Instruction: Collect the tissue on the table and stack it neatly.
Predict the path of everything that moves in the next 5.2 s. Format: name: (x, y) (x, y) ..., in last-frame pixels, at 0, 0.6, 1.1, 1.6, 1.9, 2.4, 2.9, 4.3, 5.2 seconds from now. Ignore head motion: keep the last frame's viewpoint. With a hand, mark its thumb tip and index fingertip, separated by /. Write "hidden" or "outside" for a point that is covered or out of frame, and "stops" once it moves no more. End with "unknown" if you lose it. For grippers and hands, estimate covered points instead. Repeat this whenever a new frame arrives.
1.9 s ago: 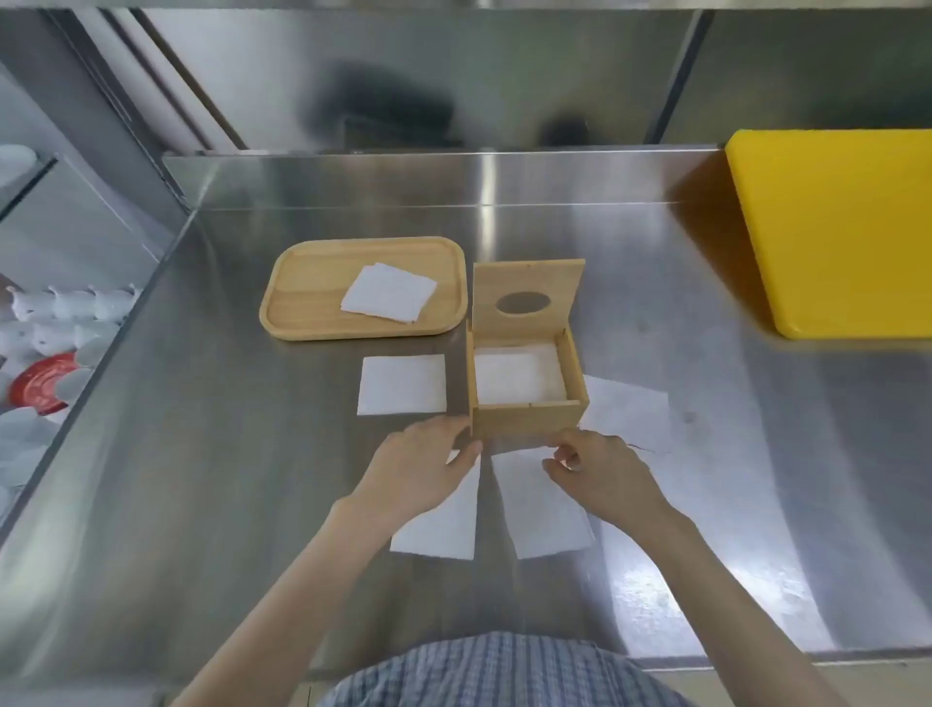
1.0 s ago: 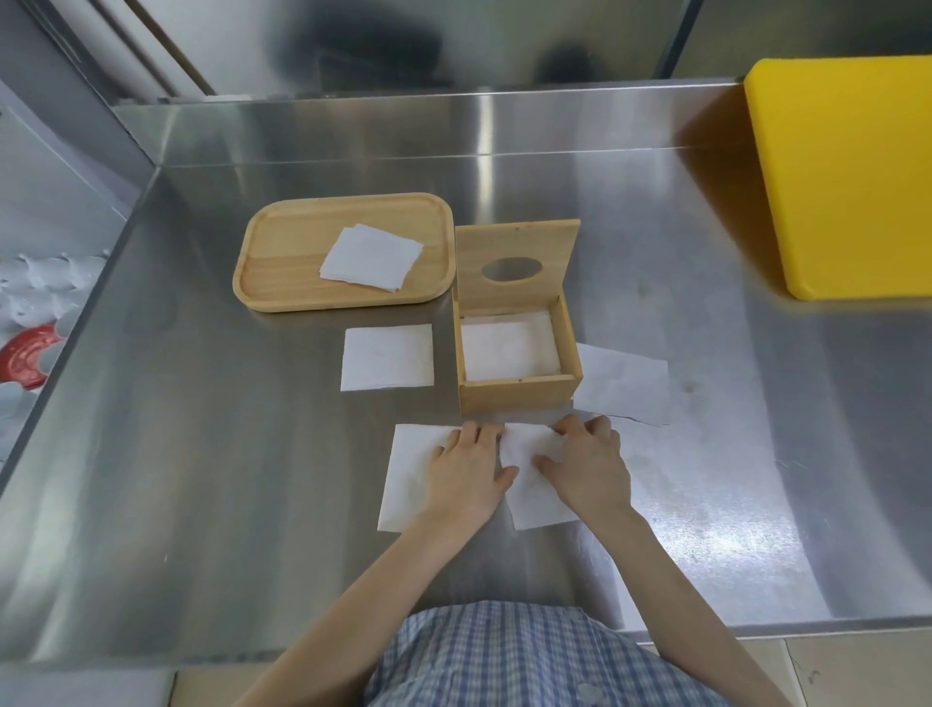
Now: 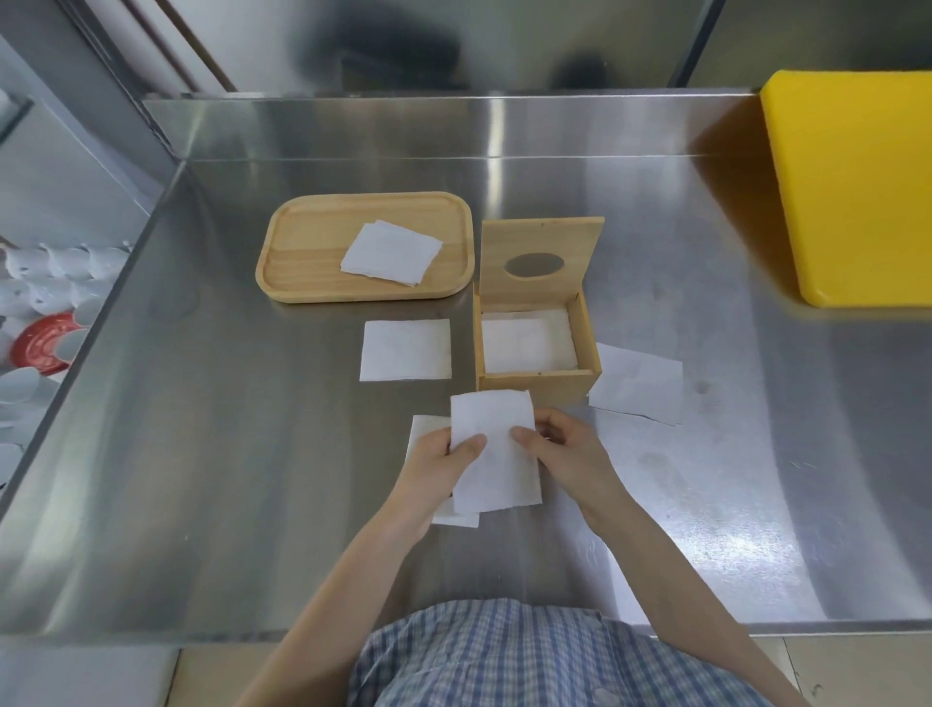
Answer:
white tissue: (495, 450) (387, 448) (395, 459) hidden hidden hidden hidden hidden hidden
white tissue: (434, 469) (444, 473) (470, 442) (443, 459) (462, 478) (502, 485) (595, 473) (610, 452) hidden
white tissue: (638, 383) (638, 383) (638, 383) (638, 383) (638, 383) (638, 383) (638, 383) (660, 388) (577, 466)
left hand: (477, 433)/(488, 437) (378, 438)/(391, 442) (382, 448)/(398, 445) (427, 448)/(454, 450) (431, 435)/(466, 447) (483, 463)/(501, 464) (556, 450)/(572, 450) (570, 433)/(582, 432) (545, 435)/(563, 439)
right hand: (516, 420)/(509, 417) (461, 443)/(480, 415) (491, 420)/(488, 412) (465, 427)/(455, 421) (479, 436)/(478, 434) (515, 446)/(518, 438) (623, 421)/(615, 422) (655, 374)/(666, 376) (579, 439)/(578, 414)

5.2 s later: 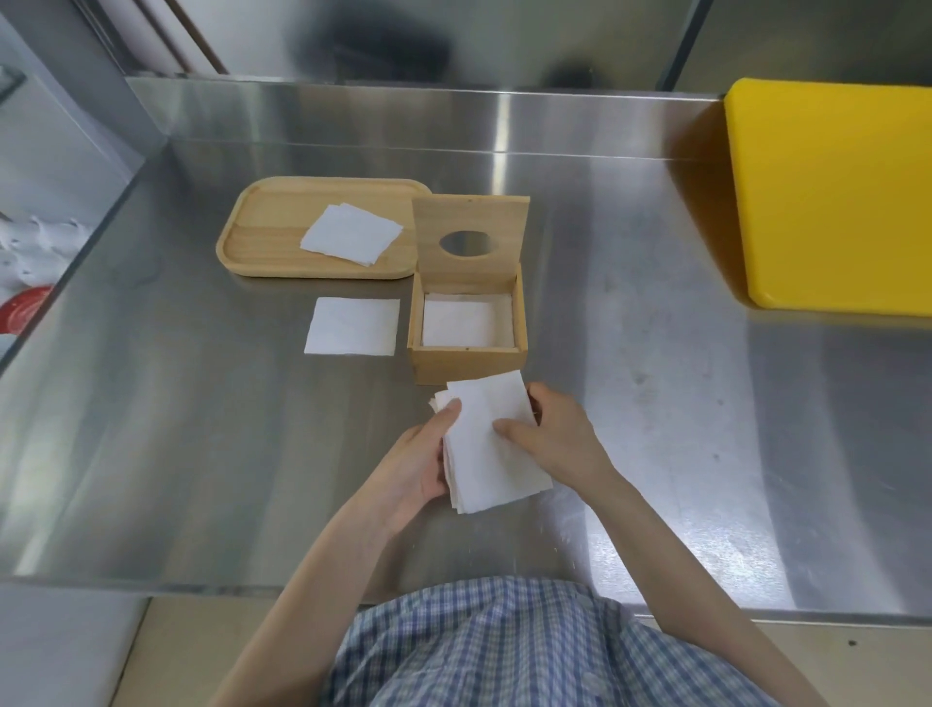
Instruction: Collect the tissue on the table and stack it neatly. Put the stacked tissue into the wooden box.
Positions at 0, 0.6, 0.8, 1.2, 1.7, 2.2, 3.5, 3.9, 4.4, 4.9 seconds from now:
white tissue: (495, 440) (388, 436) (341, 422) (284, 387) (276, 383) (268, 394) hidden hidden hidden hidden
white tissue: (354, 327) (354, 327) (354, 327) (354, 327) (346, 324) (324, 331) (298, 385) (309, 372) (372, 372) (470, 316)
left hand: (463, 406)/(487, 414) (353, 421)/(373, 416) (303, 405)/(328, 400) (251, 370)/(277, 368) (241, 370)/(268, 366) (246, 379)/(266, 376) (261, 379)/(290, 367) (254, 365)/(285, 353) (319, 351)/(323, 359) (417, 296)/(413, 306)
right hand: (496, 413)/(502, 391) (404, 400)/(408, 390) (373, 365)/(374, 357) (337, 340)/(338, 323) (339, 328)/(343, 322) (309, 319)/(307, 309) (287, 388)/(323, 362) (333, 396)/(346, 380) (413, 355)/(431, 341) (512, 294)/(510, 291)

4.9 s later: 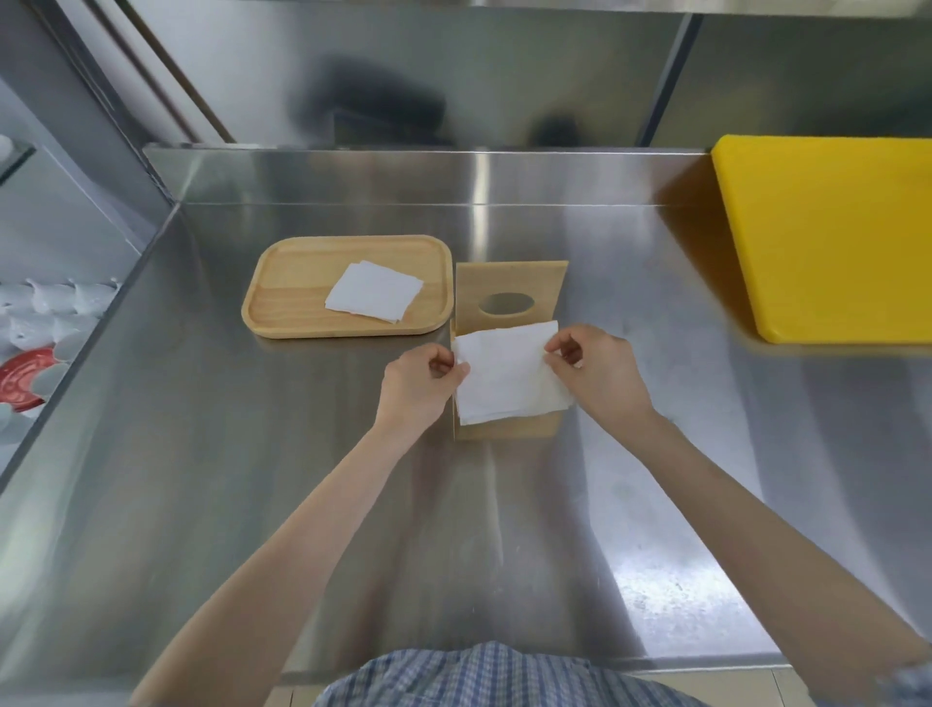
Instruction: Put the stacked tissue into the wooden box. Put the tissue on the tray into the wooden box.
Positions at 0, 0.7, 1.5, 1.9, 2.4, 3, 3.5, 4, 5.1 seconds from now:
left hand: (464, 358)/(459, 367) (469, 350)/(458, 352) (496, 376)/(477, 373) (495, 384)/(476, 376) (494, 358)/(498, 353) (354, 270)/(367, 266) (350, 287)/(336, 280) (355, 289)/(340, 294) (349, 281)/(356, 265)
right hand: (553, 351)/(550, 347) (549, 352)/(537, 356) (531, 371)/(522, 366) (529, 386)/(525, 378) (517, 367)/(503, 365) (398, 308)/(392, 300) (394, 290)/(411, 295) (393, 308)/(414, 296) (421, 298)/(422, 282)

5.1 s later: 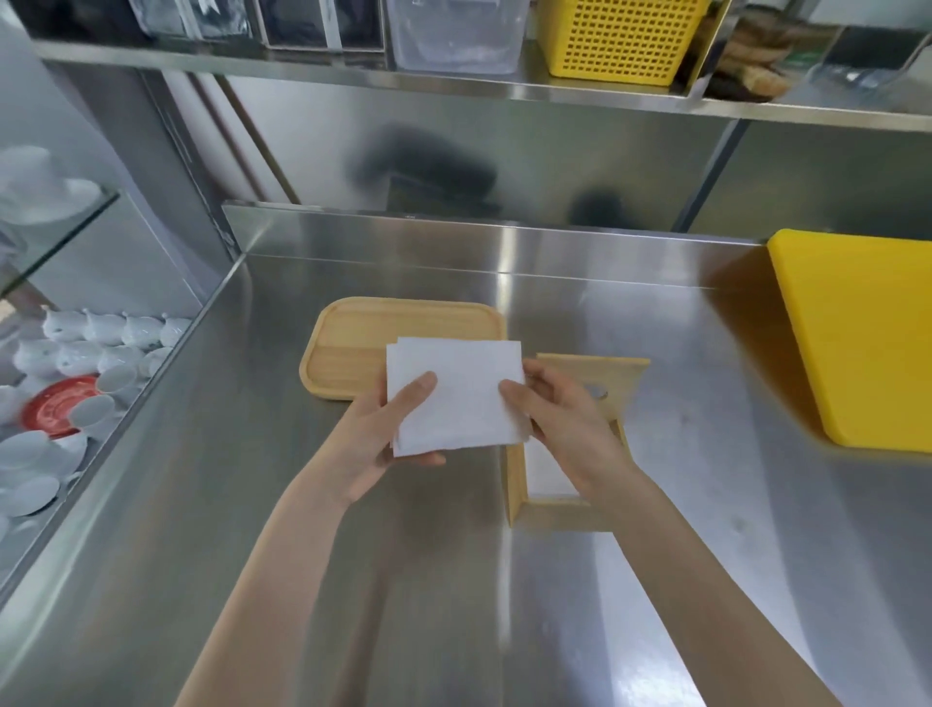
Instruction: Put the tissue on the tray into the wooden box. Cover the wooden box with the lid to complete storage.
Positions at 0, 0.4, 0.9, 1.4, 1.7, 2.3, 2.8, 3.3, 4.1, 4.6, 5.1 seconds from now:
small stack of white tissues: (457, 394) (544, 476) (577, 472) (577, 462) (576, 462) (569, 463) (578, 469) (591, 471) stops
wooden box lid with oval hole: (593, 385) (593, 385) (593, 385) (593, 385) (593, 385) (593, 385) (593, 385) (578, 386) (581, 424) (575, 449) (573, 450)
left hand: (446, 375)/(444, 353) (516, 447)/(517, 437) (532, 452)/(520, 457) (538, 442)/(534, 430) (550, 449)/(534, 424) (554, 474)/(530, 450) (562, 453)/(557, 433) (543, 372)/(538, 326) (539, 424)/(537, 415) (536, 497)/(537, 489) (540, 509)/(535, 474)
right hand: (504, 388)/(500, 369) (587, 457)/(577, 438) (616, 459)/(614, 457) (616, 449)/(602, 432) (614, 470)/(611, 444) (597, 466)/(588, 459) (594, 452)/(581, 447) (637, 377)/(631, 334) (639, 433)/(628, 422) (626, 507)/(608, 485) (621, 520)/(607, 480)

